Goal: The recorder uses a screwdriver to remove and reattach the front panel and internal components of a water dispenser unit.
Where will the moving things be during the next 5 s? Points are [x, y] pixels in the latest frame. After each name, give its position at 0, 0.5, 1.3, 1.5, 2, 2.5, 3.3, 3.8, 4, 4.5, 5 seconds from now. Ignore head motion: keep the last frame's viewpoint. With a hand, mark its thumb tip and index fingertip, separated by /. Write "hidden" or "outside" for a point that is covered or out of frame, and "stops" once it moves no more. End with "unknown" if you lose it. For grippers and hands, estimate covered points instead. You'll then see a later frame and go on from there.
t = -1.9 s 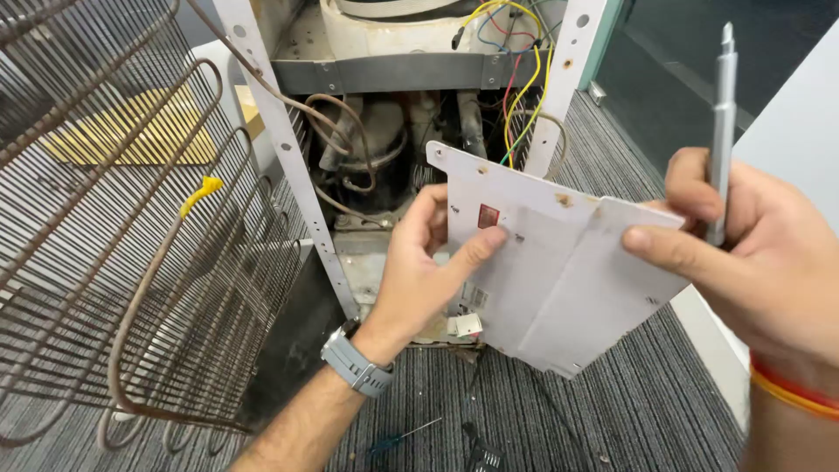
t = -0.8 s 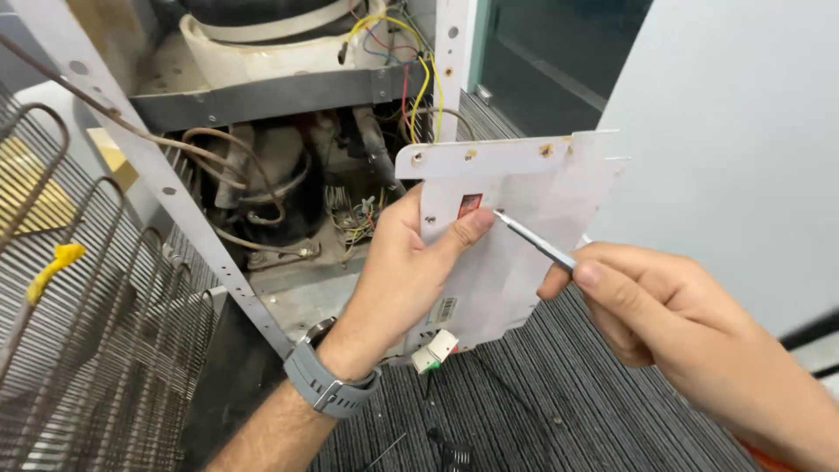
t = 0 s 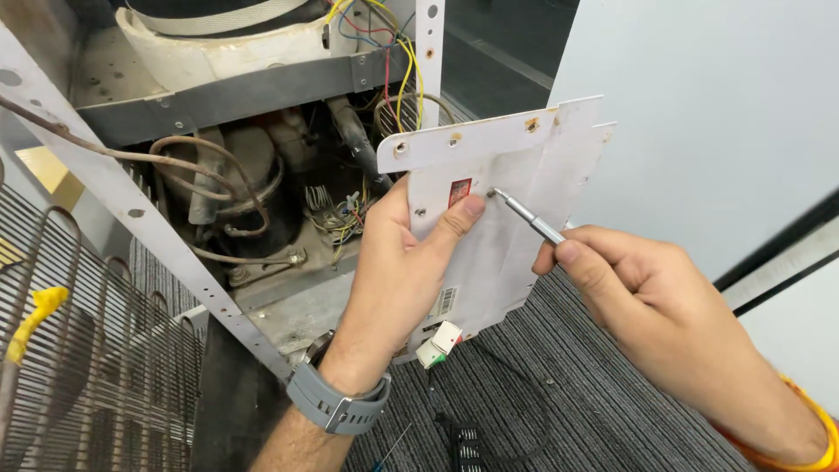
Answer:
white metal panel: [488, 220] [483, 217] [485, 211] [480, 207] [476, 201] [508, 176] [499, 195] [509, 179] [507, 178] [498, 175] [508, 177]
silver precision screwdriver: [556, 237] [553, 240] [536, 233] [520, 220] [526, 224] [506, 199] [509, 207] [504, 197] [505, 195] [499, 189] [506, 192]
left hand: [477, 201]/[476, 173] [473, 197]/[469, 174] [474, 203]/[467, 182] [471, 204]/[464, 190] [469, 194]/[461, 173] [489, 208]/[479, 197] [485, 208]/[468, 198] [491, 210]/[484, 191] [488, 209]/[479, 171] [492, 201]/[479, 164] [495, 201]/[483, 154]
right hand: [565, 252]/[544, 276] [564, 260]/[544, 281] [548, 214]/[526, 259] [531, 223]/[508, 262] [541, 207]/[533, 257] [521, 206]/[500, 240] [523, 207]/[506, 240] [515, 209]/[495, 240] [510, 210]/[513, 205] [501, 203]/[516, 199] [505, 200]/[525, 202]

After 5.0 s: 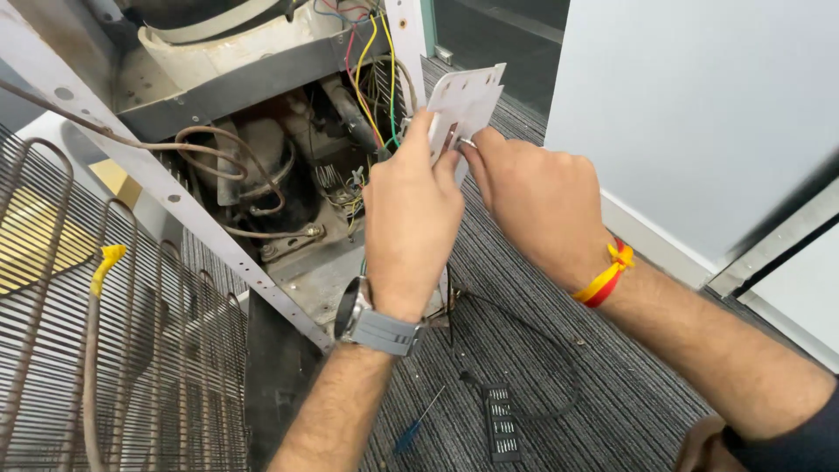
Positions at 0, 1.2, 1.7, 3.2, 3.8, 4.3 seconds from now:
white metal panel: [463, 127] [448, 178] [446, 179] [442, 173] [442, 180] [445, 165]
silver precision screwdriver: [469, 144] [465, 155] [466, 153] [458, 150] [486, 168] [432, 200]
left hand: [453, 151]/[438, 108] [435, 160]/[425, 129] [434, 160]/[425, 131] [434, 162]/[412, 125] stops
right hand: [468, 151]/[490, 152] [483, 156]/[462, 187] [483, 155]/[467, 189] [468, 173]/[473, 141] [468, 177]/[498, 177] [444, 207]/[463, 257]

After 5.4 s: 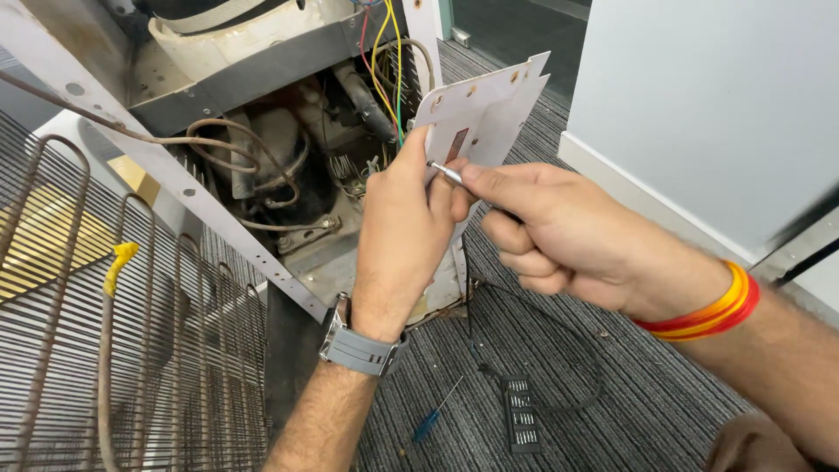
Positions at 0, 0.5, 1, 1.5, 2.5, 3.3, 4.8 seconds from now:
white metal panel: [472, 147] [462, 133] [479, 139] [461, 121] [461, 109] [454, 176] [460, 182]
silver precision screwdriver: [458, 177] [443, 169] [484, 190] [443, 156] hidden [448, 201] [449, 209]
left hand: [446, 170]/[447, 121] [434, 170]/[427, 115] [451, 177]/[451, 124] [436, 165]/[414, 90] [455, 150]/[441, 141] [440, 183]/[422, 130] [449, 189]/[438, 129]
right hand: [478, 168]/[462, 219] [458, 194]/[464, 165] [479, 168]/[477, 214] [449, 176]/[446, 173] [492, 171]/[463, 131] [460, 210]/[452, 243] [463, 210]/[472, 252]

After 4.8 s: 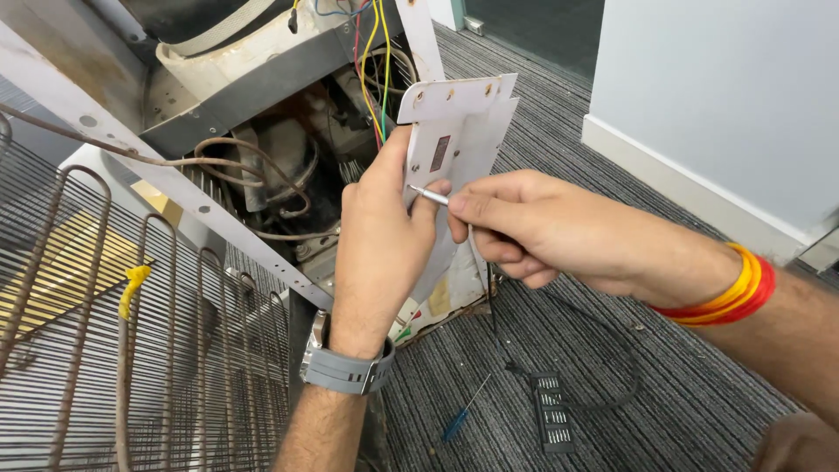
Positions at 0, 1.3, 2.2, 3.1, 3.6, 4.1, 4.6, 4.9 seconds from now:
silver precision screwdriver: [443, 199] [471, 196] [482, 183] [484, 190] [488, 185] [485, 188] [474, 185] [474, 191]
right hand: [457, 199]/[470, 243] [473, 179]/[467, 236] [464, 192]/[478, 178] [459, 194]/[459, 184] [465, 188]/[464, 182] [461, 190]/[460, 184] [450, 197]/[462, 180] [452, 195]/[468, 176]

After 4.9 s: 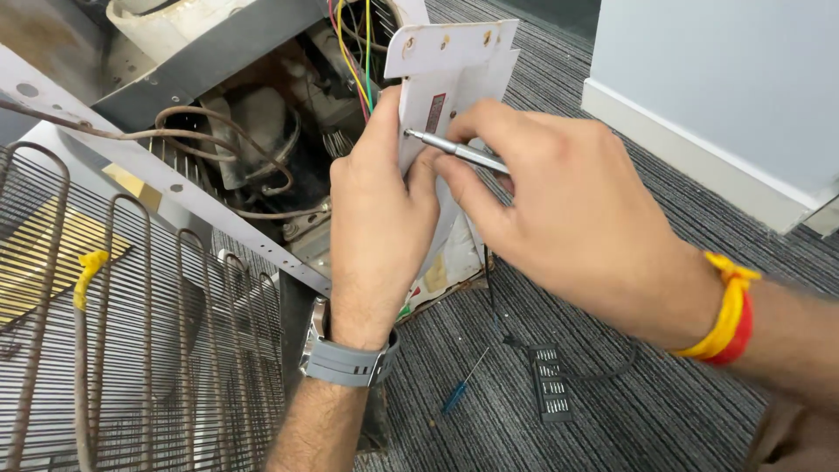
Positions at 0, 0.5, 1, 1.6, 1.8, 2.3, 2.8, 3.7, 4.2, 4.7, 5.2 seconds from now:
white metal panel: [448, 125] [450, 128] [450, 128] [453, 131] [447, 122] [444, 117] [453, 127] [442, 107] [359, 326] [266, 380] [378, 263]
silver precision screwdriver: [472, 155] [461, 170] [461, 164] [452, 159] [436, 146] [445, 148] [489, 180] [437, 144] hidden hidden hidden
left hand: [431, 150]/[416, 84] [433, 153]/[418, 86] [438, 144]/[419, 87] [437, 147]/[419, 88] [428, 146]/[408, 76] [425, 149]/[407, 89] [432, 162]/[419, 95] [430, 146]/[408, 97] [446, 110]/[423, 84] [452, 91]/[440, 101] [418, 184]/[404, 146]
right hand: [448, 159]/[465, 137] [467, 148]/[481, 202] [471, 143]/[498, 200] [466, 146]/[495, 201] [459, 147]/[487, 215] [439, 168]/[490, 168] [457, 141]/[479, 197] [438, 154]/[449, 155] [463, 135]/[479, 129] [497, 134]/[533, 144] [481, 126]/[497, 125]

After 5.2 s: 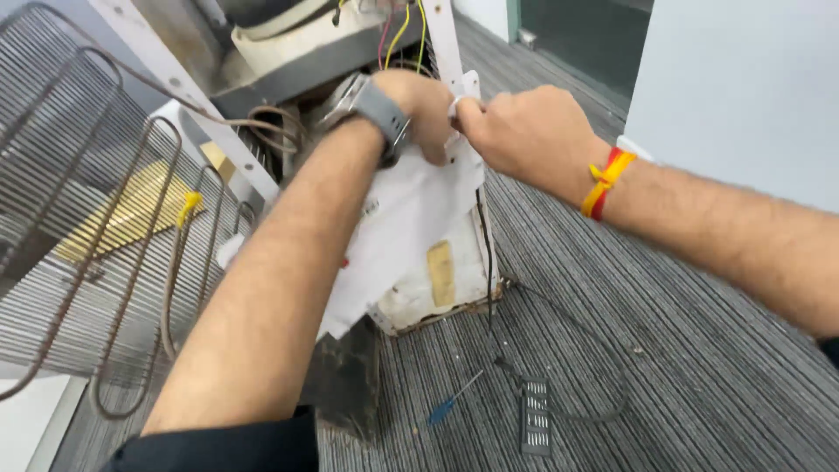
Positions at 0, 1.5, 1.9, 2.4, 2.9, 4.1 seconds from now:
white metal panel: [391, 216] [459, 120] [421, 90] [425, 143] [417, 130] [418, 140]
silver precision screwdriver: hidden [533, 13] outside [501, 89] [410, 131] [451, 136]
left hand: [433, 164]/[429, 137] [421, 109]/[417, 83] [384, 103]/[368, 81] [403, 125]/[395, 98] stops
right hand: [481, 120]/[492, 121] [492, 32]/[496, 30] outside [499, 89]/[485, 90] [411, 143]/[408, 164] [459, 140]/[453, 163]

